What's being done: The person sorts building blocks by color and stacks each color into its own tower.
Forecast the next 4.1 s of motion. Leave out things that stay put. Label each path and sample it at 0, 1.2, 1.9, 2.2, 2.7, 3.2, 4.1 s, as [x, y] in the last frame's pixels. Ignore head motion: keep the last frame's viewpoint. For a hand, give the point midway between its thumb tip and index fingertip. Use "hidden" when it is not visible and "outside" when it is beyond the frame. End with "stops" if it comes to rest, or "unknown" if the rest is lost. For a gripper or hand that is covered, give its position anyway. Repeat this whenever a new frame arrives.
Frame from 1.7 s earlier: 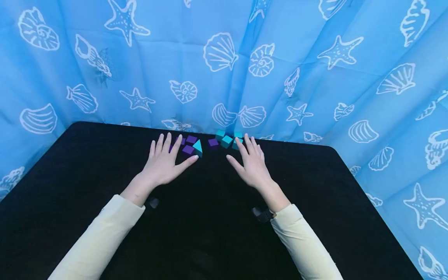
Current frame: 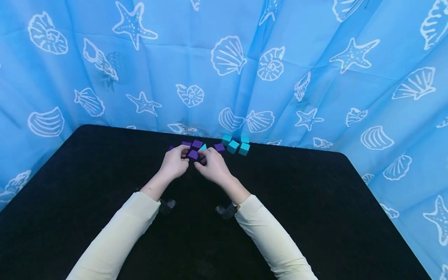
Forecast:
purple cube block: [193, 156] [195, 158] [193, 171] [188, 180] [179, 191] [174, 193] [173, 193]
left hand: [192, 152] [196, 157] [194, 171] [189, 180] [180, 191] [175, 193] [175, 194]
right hand: [200, 158] [201, 157] [198, 172] [194, 181] [185, 192] [181, 194] [180, 188]

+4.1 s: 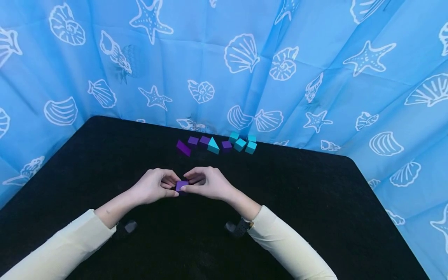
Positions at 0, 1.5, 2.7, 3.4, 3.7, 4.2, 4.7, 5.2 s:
purple cube block: [193, 142] [193, 142] [199, 143] [195, 161] [194, 169] [195, 179] [194, 187] [193, 187]
right hand: [188, 183] [198, 141] [204, 145] [201, 162] [199, 170] [201, 179] [200, 187] [200, 188]

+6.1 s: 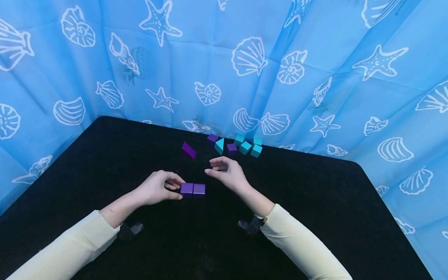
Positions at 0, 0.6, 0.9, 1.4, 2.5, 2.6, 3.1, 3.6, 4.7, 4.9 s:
purple cube block: [213, 138] [213, 138] [213, 138] [212, 138] [215, 136] [214, 136] [212, 143] [207, 156] [188, 183] [188, 183]
right hand: [213, 166] [219, 140] [219, 137] [218, 137] [220, 136] [219, 136] [217, 145] [214, 157] [197, 182] [196, 182]

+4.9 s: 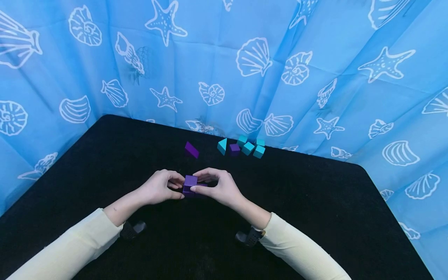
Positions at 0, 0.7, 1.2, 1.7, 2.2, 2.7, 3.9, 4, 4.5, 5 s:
purple cube block: [234, 149] [234, 149] [234, 149] [234, 149] [234, 149] [235, 148] [234, 146] [234, 146] [223, 155] [211, 168]
right hand: [199, 182] [200, 179] [217, 166] [236, 154] [241, 149] [240, 149] [238, 145] [238, 146] [226, 155] [215, 168]

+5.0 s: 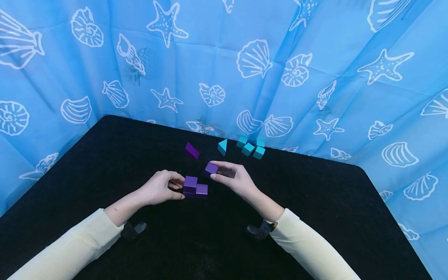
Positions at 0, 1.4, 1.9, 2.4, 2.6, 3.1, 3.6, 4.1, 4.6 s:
purple cube block: [211, 169] [202, 185] stops
right hand: [216, 169] [207, 183] [209, 174] [211, 160] [208, 158] [203, 154] [197, 152] stops

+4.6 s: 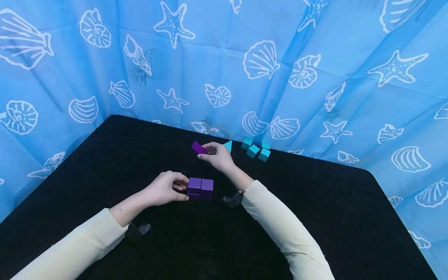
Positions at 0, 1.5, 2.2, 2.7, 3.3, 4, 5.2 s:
purple triangular block: [199, 149] [210, 162] [214, 165] [209, 171] [210, 167] [212, 174] [201, 181]
right hand: [205, 151] [216, 162] [221, 163] [219, 164] [216, 169] [213, 174] [205, 178]

